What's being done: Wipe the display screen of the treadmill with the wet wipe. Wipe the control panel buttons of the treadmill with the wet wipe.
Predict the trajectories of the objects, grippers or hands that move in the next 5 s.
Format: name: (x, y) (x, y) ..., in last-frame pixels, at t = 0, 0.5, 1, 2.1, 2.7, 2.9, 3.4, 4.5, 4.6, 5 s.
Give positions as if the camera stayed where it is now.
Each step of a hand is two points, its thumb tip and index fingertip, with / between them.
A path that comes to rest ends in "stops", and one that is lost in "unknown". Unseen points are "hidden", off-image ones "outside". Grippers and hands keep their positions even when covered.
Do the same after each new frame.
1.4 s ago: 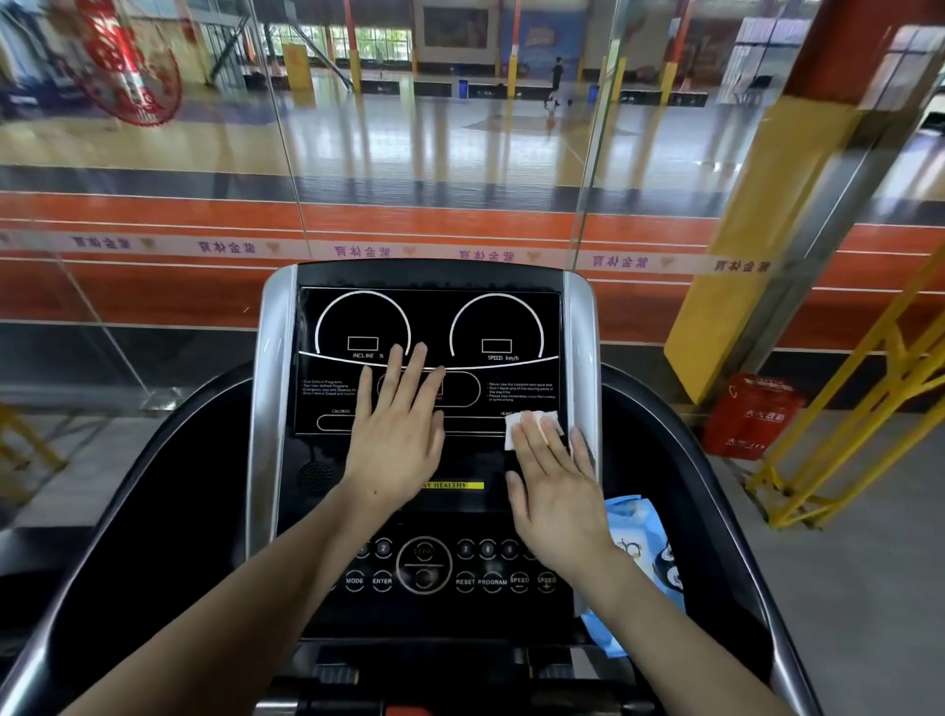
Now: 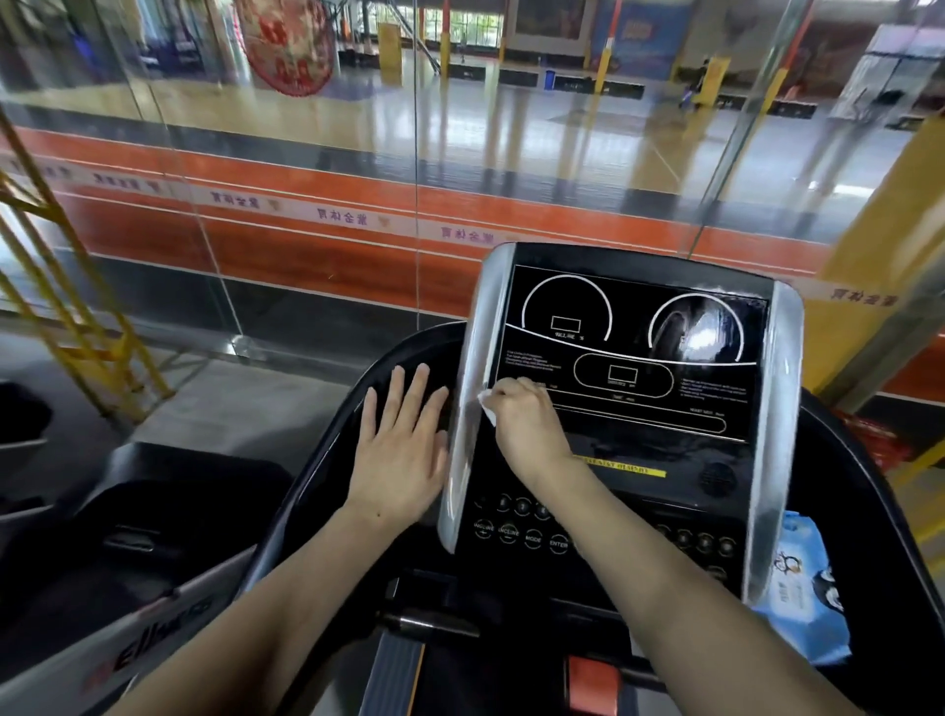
white wet wipe: (489, 406) (577, 474) (647, 525) (683, 536) (700, 557) (689, 553) (670, 554) (788, 541) (760, 524) (728, 550)
left hand: (437, 434)/(434, 391) (516, 477)/(521, 465) (621, 497)/(635, 502) (624, 503)/(635, 517) (685, 539)/(685, 507) (676, 533)/(692, 516) (666, 536)/(669, 524) (675, 571)/(653, 501) (671, 574)/(650, 502) (666, 571)/(644, 502)
right hand: (513, 421)/(488, 404) (583, 479)/(582, 448) (661, 515)/(667, 494) (731, 526)/(728, 538) (720, 514)/(726, 498) (712, 527)/(724, 504) (681, 558)/(673, 542) (791, 549)/(790, 524) (769, 550)/(772, 518) (700, 591)/(732, 550)

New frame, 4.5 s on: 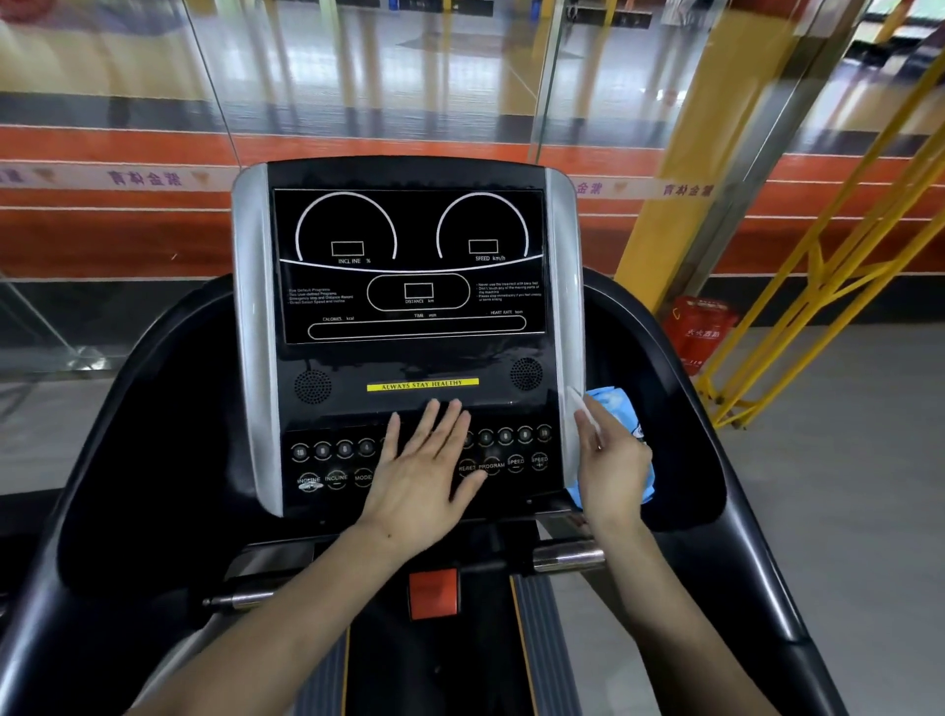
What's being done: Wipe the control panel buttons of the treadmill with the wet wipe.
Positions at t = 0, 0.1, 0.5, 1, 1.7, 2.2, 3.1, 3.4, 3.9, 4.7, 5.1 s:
white wet wipe: (583, 412) (563, 404) (544, 435) (542, 430) (539, 427) (538, 430) (528, 461) (529, 423) (516, 438) (482, 426) (467, 445)
left hand: (480, 468)/(463, 409) (480, 471)/(461, 410) (478, 470)/(457, 412) (463, 474)/(441, 410) (455, 473)/(439, 410) (456, 472)/(437, 409) (441, 477)/(437, 410) (442, 479)/(439, 409) (441, 479)/(439, 409) (447, 473)/(440, 410) (414, 466)/(387, 408)
right hand: (586, 418)/(584, 397) (573, 425)/(572, 396) (524, 478)/(549, 434) (514, 473)/(544, 430) (508, 471)/(536, 427) (525, 478)/(539, 430) (550, 519)/(533, 462) (554, 475)/(537, 420) (540, 493)/(522, 437) (513, 474)/(494, 421) (498, 492)/(475, 439)

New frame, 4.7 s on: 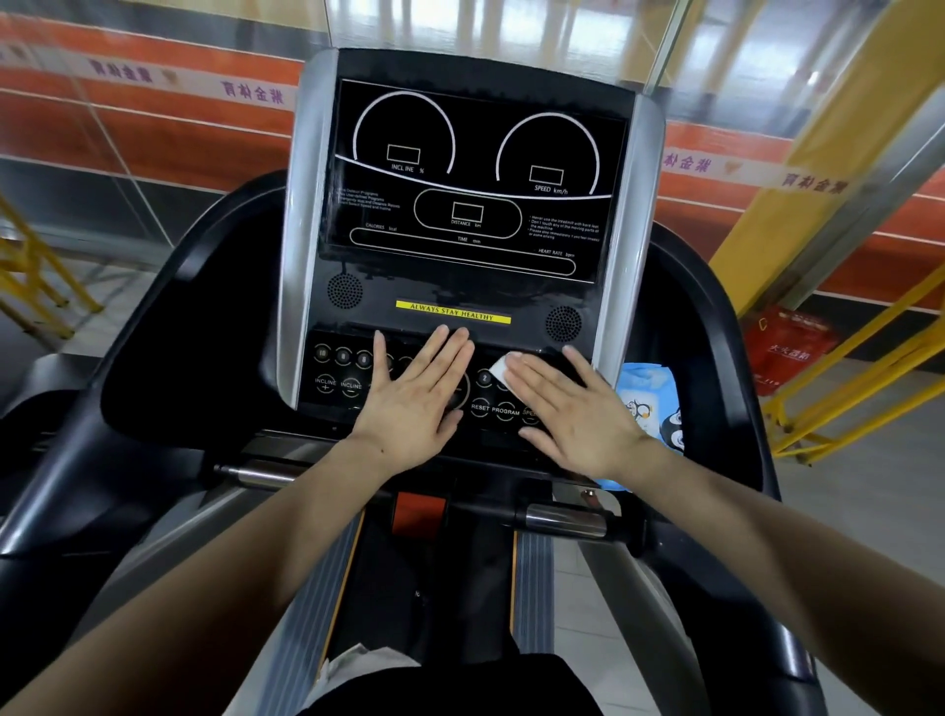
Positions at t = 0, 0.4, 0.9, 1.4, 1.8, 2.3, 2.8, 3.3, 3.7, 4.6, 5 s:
white wet wipe: (505, 369) (486, 384) (474, 378) (483, 372) (462, 359) (451, 356) (435, 360) (414, 378) (413, 348) (390, 346) (374, 345)
left hand: (458, 406)/(464, 341) (427, 391)/(412, 328) (419, 397)/(411, 334) (410, 400)/(411, 338) (387, 404)/(390, 339) (373, 402)/(379, 337) (360, 401)/(368, 336) (330, 412)/(342, 349) (315, 419)/(324, 356) (290, 419)/(294, 354) (276, 414)/(282, 350)
right hand: (526, 424)/(518, 367) (506, 439)/(495, 380) (500, 426)/(483, 377) (502, 395)/(486, 374) (496, 376)/(472, 357) (480, 378)/(462, 355) (466, 389)/(440, 363) (444, 399)/(418, 379) (450, 373)/(418, 348) (434, 375)/(393, 344) (419, 376)/(378, 349)

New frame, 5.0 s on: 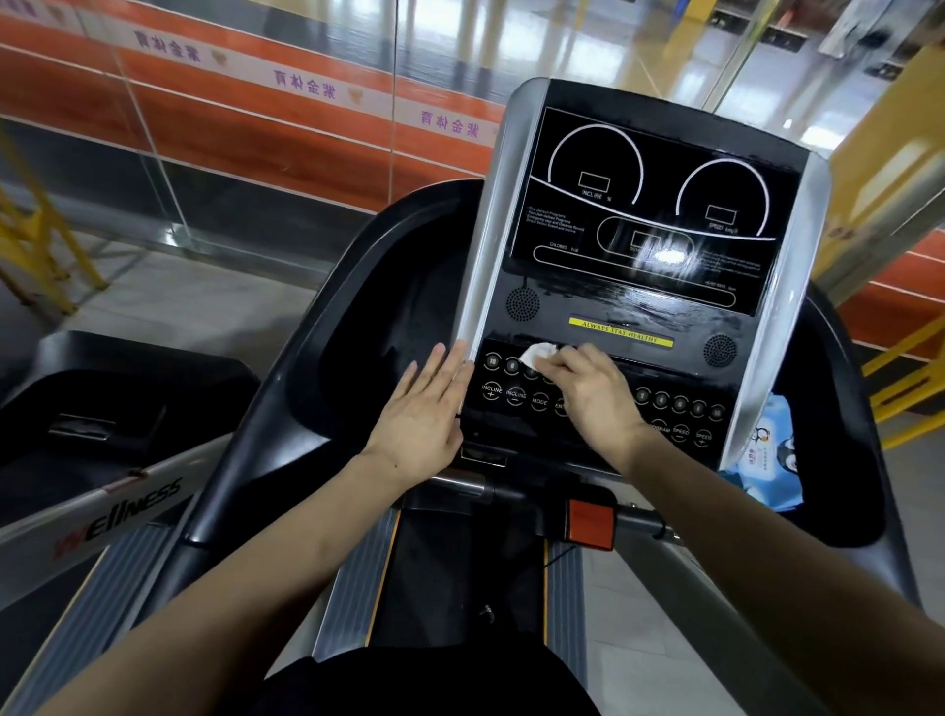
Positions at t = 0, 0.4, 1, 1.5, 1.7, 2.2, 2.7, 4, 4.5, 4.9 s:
white wet wipe: (537, 357) (518, 370) (494, 356) (483, 367) (498, 383) (544, 369) (537, 364) (565, 373) (698, 401) (717, 416)
left hand: (454, 417)/(465, 356) (452, 417)/(456, 354) (449, 414)/(454, 353) (445, 413)/(454, 353) (442, 413)/(453, 353) (442, 409)/(454, 351) (432, 406)/(451, 341) (501, 413)/(520, 350) (602, 428)/(634, 370) (633, 428)/(661, 368)
right hand: (582, 389)/(544, 361) (561, 397)/(522, 372) (521, 381)/(495, 357) (514, 408)/(486, 371) (531, 419)/(502, 387) (525, 417)/(538, 372) (514, 416)/(530, 362) (554, 412)/(568, 365) (675, 438)/(700, 394) (690, 453)/(719, 412)

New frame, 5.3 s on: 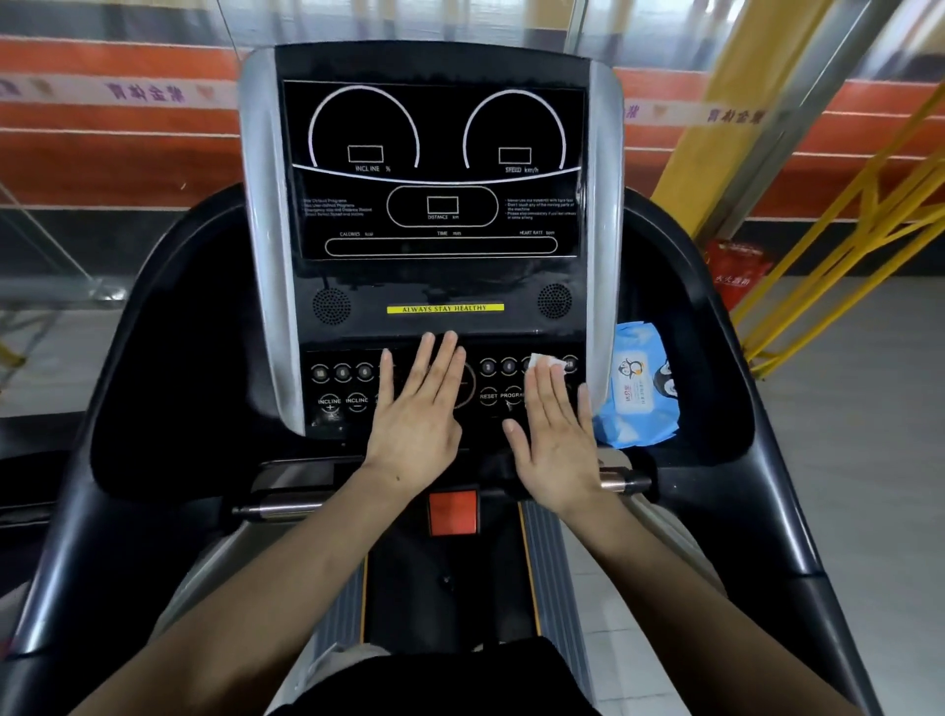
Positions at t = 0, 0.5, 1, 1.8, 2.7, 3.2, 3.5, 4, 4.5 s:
white wet wipe: (543, 368) (389, 358) (322, 387) (559, 378) (423, 379) (308, 406) (369, 414) (533, 399) (558, 407)
left hand: (448, 413)/(453, 345) (295, 435)/(286, 366) (269, 435)/(265, 365) (497, 438)/(500, 376) (348, 452)/(339, 398) (271, 472)/(259, 418) (323, 466)/(310, 411) (453, 450)/(444, 395) (493, 464)/(485, 414)
right hand: (514, 417)/(538, 370) (362, 415)/(383, 364) (327, 446)/(323, 390) (554, 423)/(561, 371) (416, 436)/(418, 384) (335, 457)/(309, 413) (397, 459)/(369, 418) (571, 440)/(533, 400) (587, 444)/(557, 409)

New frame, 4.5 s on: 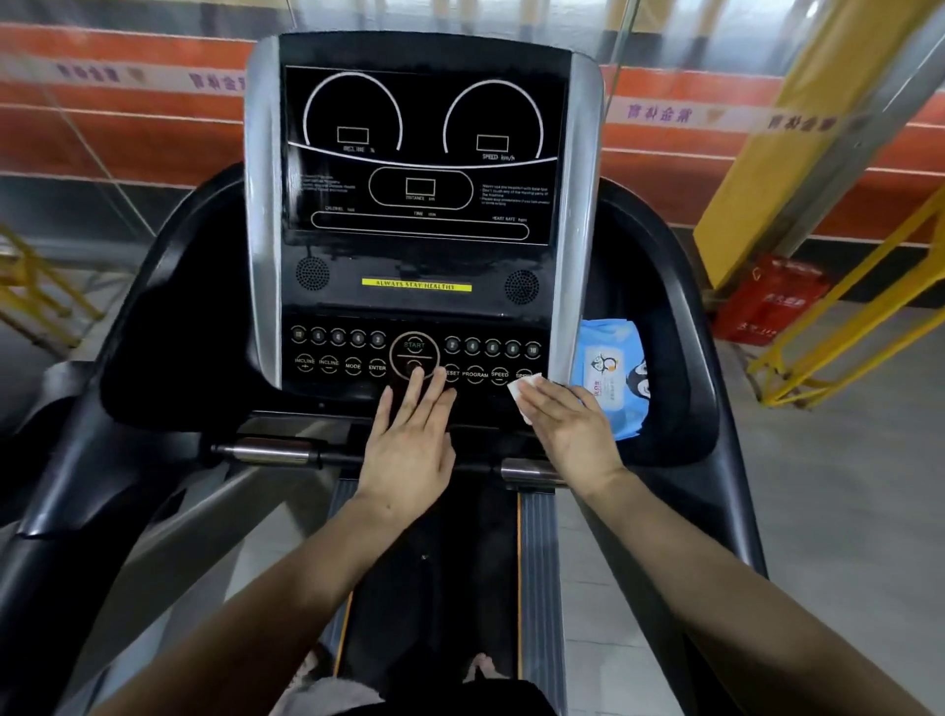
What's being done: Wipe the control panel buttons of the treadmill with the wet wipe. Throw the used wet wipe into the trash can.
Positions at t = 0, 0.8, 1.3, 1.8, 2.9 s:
white wet wipe: (524, 393) (227, 543) outside hidden outside
left hand: (442, 434)/(443, 388) (180, 604)/(161, 541) outside unknown
right hand: (549, 432)/(522, 394) (250, 551)/(220, 532) outside unknown

